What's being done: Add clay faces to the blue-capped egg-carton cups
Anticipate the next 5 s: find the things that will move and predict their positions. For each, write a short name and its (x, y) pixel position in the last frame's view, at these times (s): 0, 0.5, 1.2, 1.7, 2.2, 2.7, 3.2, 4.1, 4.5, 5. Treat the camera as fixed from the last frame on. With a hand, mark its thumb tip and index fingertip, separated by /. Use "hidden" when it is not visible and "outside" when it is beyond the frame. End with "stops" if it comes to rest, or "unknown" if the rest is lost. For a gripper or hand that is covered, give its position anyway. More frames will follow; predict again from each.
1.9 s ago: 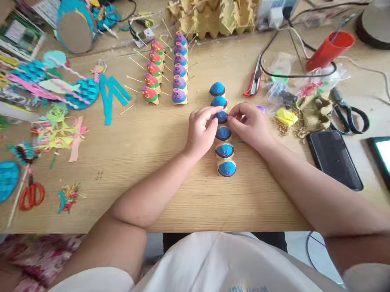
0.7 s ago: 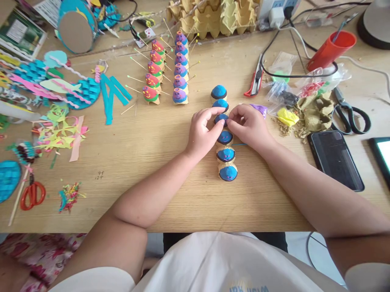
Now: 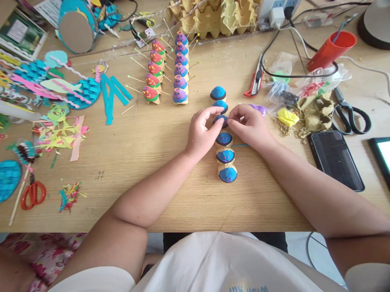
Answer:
right hand: (226, 123)/(231, 122) (229, 107)/(235, 110) (226, 106)/(233, 110) (227, 107)/(232, 109) (228, 113)/(227, 113) (231, 109)/(235, 110) (228, 113)/(229, 115) (234, 103)/(233, 118) (229, 111)/(231, 116) (247, 91)/(246, 118)

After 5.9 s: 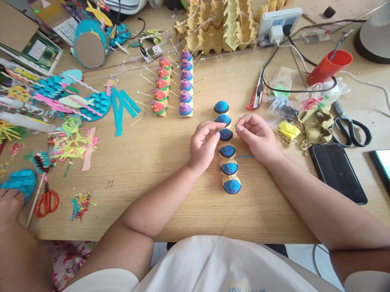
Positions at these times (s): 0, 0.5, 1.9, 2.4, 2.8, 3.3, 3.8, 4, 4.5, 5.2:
left hand: (219, 131)/(223, 126) (217, 127)/(224, 121) (210, 122)/(216, 116) (209, 123)/(217, 116) (214, 125)/(222, 121) (217, 126)/(221, 122) (231, 133)/(231, 129) (236, 136)/(233, 131) (228, 131)/(228, 131) (222, 127)/(226, 128)
right hand: (235, 126)/(238, 127) (237, 122)/(240, 135) (233, 125)/(235, 128) (238, 117)/(239, 130) (236, 124)/(238, 126) (240, 119)/(240, 131) (239, 123)/(239, 140) (237, 128)/(237, 143) (231, 135)/(227, 126) (240, 123)/(242, 133)

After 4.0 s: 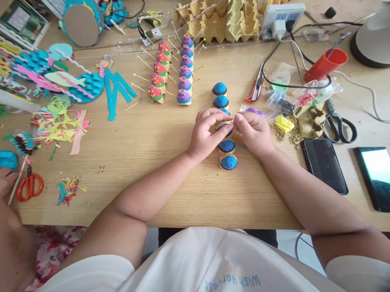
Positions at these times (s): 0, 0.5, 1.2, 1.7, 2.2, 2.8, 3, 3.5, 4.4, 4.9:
left hand: (234, 124)/(231, 120) (227, 119)/(227, 120) (221, 114)/(225, 117) (218, 112)/(223, 116) (231, 124)/(231, 118) (230, 121)/(229, 120) (230, 121)/(229, 121) (228, 121)/(228, 118) stops
right hand: (236, 113)/(234, 132) (229, 122)/(226, 115) (239, 110)/(240, 122) (233, 113)/(235, 119) (235, 112)/(235, 127) (234, 115)/(231, 127) (231, 118)/(232, 126) (232, 115)/(235, 121) (229, 119)/(231, 123) (230, 118)/(230, 123)

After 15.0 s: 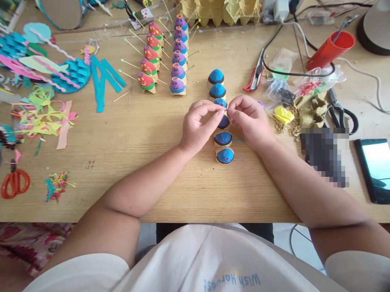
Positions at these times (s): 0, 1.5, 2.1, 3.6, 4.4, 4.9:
egg-carton strip with blue clay caps: (222, 120) (224, 133) stops
tiny piece of purple clay: (224, 109) (212, 101) (216, 108) (218, 106) hidden hidden
left hand: (225, 110)/(224, 112) (215, 98)/(211, 101) (213, 108)/(214, 110) (219, 105)/(214, 103) (214, 102)/(215, 103) (220, 105)/(221, 105)
right hand: (223, 107)/(230, 113) (225, 105)/(227, 109) (224, 105)/(226, 108) (224, 105)/(225, 105) (225, 103)/(228, 106) (223, 106)/(224, 106)

